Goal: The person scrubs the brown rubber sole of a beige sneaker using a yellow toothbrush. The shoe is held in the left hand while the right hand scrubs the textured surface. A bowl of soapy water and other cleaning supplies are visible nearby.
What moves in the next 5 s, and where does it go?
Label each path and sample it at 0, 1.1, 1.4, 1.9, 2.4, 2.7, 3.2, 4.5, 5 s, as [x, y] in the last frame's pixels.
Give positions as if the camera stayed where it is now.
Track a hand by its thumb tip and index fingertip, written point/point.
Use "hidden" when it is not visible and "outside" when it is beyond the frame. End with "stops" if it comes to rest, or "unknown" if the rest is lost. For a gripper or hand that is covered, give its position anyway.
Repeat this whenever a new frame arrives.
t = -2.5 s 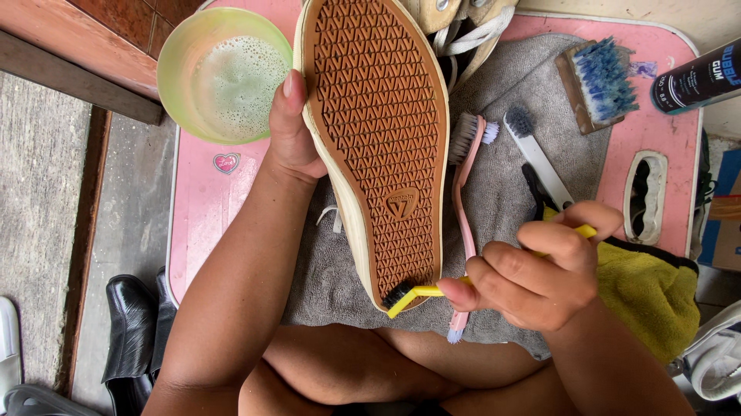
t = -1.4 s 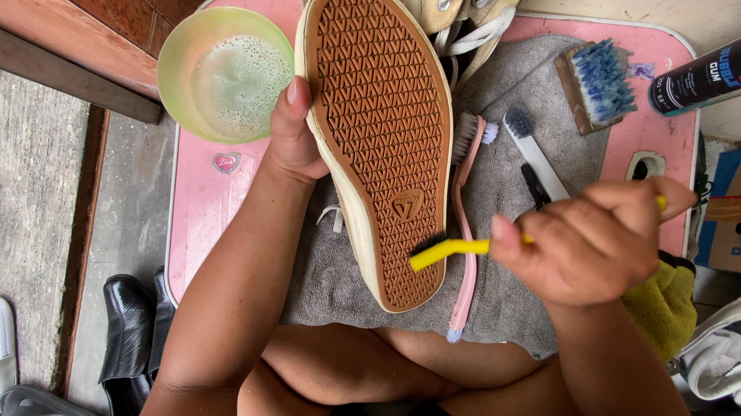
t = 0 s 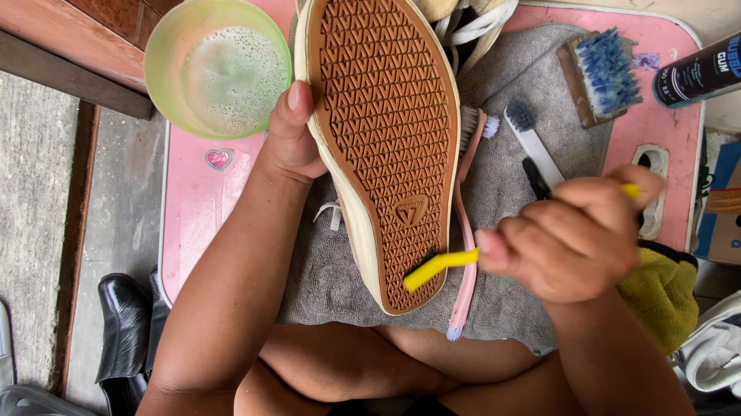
yellow toothbrush with black bristles: [519, 239] [518, 235] [505, 255] [551, 235] [546, 243] [497, 278] [498, 291] [466, 293] [458, 302]
right hand: [482, 237]/[505, 230] [504, 226]/[519, 230] [490, 249]/[504, 252] [523, 228]/[541, 238] [513, 231]/[536, 242] [457, 281]/[484, 270] [449, 324]/[477, 280] [431, 298]/[464, 299] [419, 323]/[451, 305]

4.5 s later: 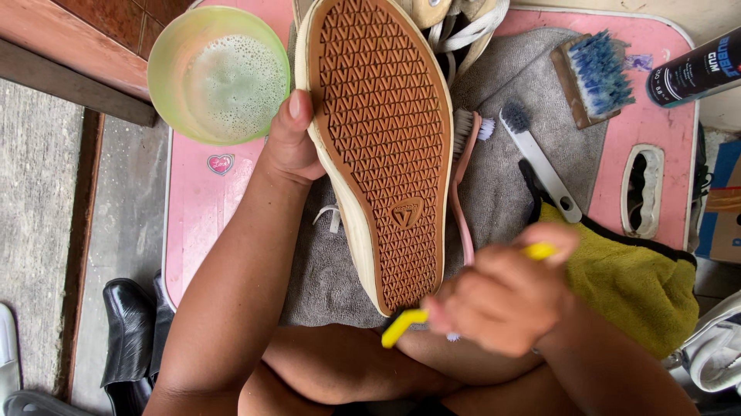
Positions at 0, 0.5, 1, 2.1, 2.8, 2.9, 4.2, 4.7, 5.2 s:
beige sneaker with brown rubber sole: [382, 144] [378, 148] [378, 147] [380, 153] [384, 156] [387, 157] [394, 161] stops
yellow toothbrush with black bristles: [465, 294] [457, 302] [534, 211] [480, 230] [489, 273] [522, 251] [567, 248] [564, 251] [503, 269]
left hand: [303, 101]/[367, 64] [298, 103]/[366, 60] [296, 99]/[359, 59] [302, 104]/[363, 62] [307, 106]/[375, 68] [311, 107]/[376, 71] [324, 108]/[391, 75] [328, 109]/[393, 75] [327, 114]/[392, 73]
right hand: [431, 298]/[464, 300] [420, 323]/[451, 306] [517, 194]/[534, 210] [463, 252]/[492, 217] [470, 276]/[509, 266] [498, 261]/[532, 261] [543, 248]/[571, 256] [547, 255]/[570, 251] [489, 270]/[516, 269]

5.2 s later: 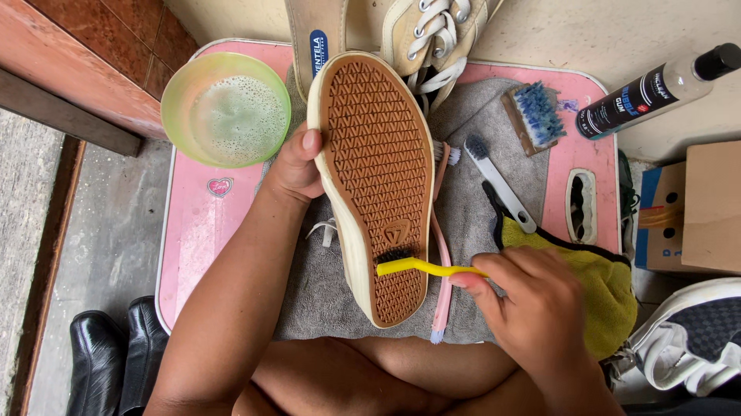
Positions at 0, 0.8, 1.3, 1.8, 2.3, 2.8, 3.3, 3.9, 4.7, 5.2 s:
yellow toothbrush with black bristles: [472, 272] [481, 272] [504, 277] [484, 275] [517, 270] [475, 270] [508, 256] [526, 237] [638, 259] [599, 309]
right hand: [461, 273]/[483, 271] [464, 280]/[488, 276] [483, 280]/[508, 275] [468, 280]/[495, 277] [491, 271]/[516, 283] [468, 272]/[506, 287] [486, 259]/[516, 270] [501, 243]/[528, 259] [628, 256]/[615, 259] [571, 326]/[587, 282]

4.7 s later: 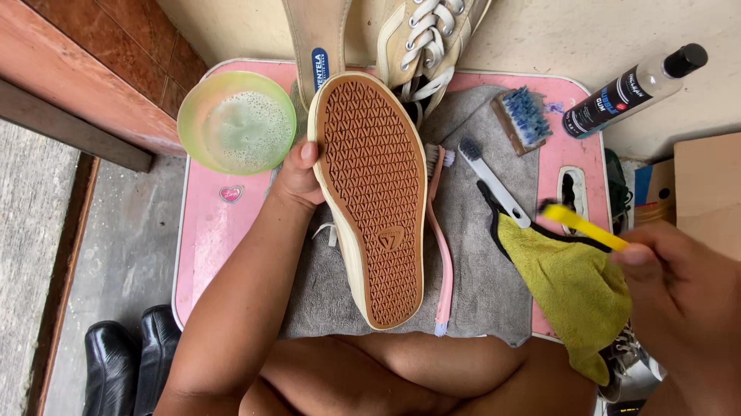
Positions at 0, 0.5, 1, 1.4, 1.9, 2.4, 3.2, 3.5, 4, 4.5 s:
yellow toothbrush with black bristles: [625, 246] [590, 293] [568, 227] [494, 195] [536, 205] [526, 212] [533, 201] [544, 190] [532, 177] [514, 201]
right hand: [615, 243]/[605, 248] [566, 312]/[578, 268] [583, 231]/[547, 226] [472, 203]/[457, 211] [502, 223]/[485, 220] [491, 232]/[475, 224] [499, 217]/[481, 209] [534, 184]/[521, 186] [523, 173]/[503, 187] [492, 225]/[471, 225]

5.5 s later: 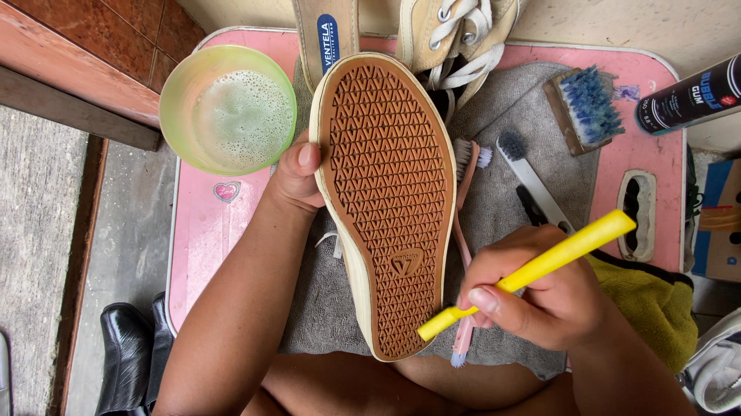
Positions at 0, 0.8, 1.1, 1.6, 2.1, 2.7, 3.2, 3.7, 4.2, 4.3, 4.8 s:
yellow toothbrush with black bristles: [523, 276] [531, 282] [551, 279] [557, 265] [546, 269] [566, 263] [529, 263] [552, 265] [528, 270] [548, 255] [542, 267]
right hand: [469, 286]/[460, 298] [478, 290]/[464, 282] [487, 282]/[475, 278] [507, 275]/[485, 261] [494, 285]/[473, 281] [507, 282]/[482, 279] [486, 279]/[462, 266] [498, 288]/[469, 272] [490, 286]/[460, 277] [502, 276]/[470, 266] [495, 290]/[462, 273]

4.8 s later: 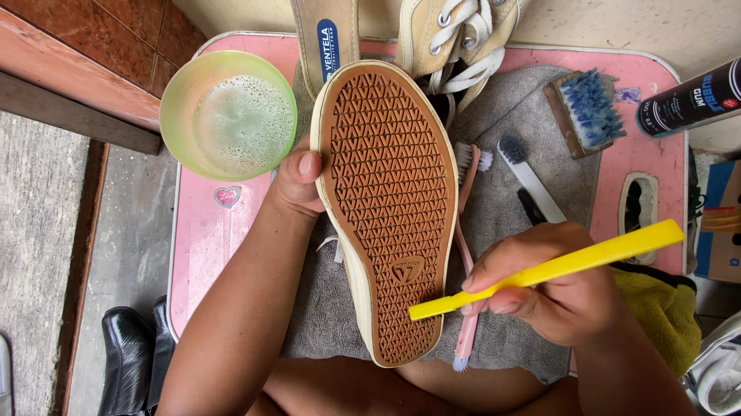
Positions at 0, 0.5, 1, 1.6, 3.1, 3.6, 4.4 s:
yellow toothbrush with black bristles: [542, 272] [521, 265] [546, 243] [548, 260] [591, 268] [603, 243] [642, 178]
right hand: [494, 295]/[462, 278] [485, 283]/[457, 273] [503, 262]/[476, 256] [497, 282]/[472, 273] [554, 268]/[521, 279] [612, 231]/[551, 257] [650, 130]/[625, 136]

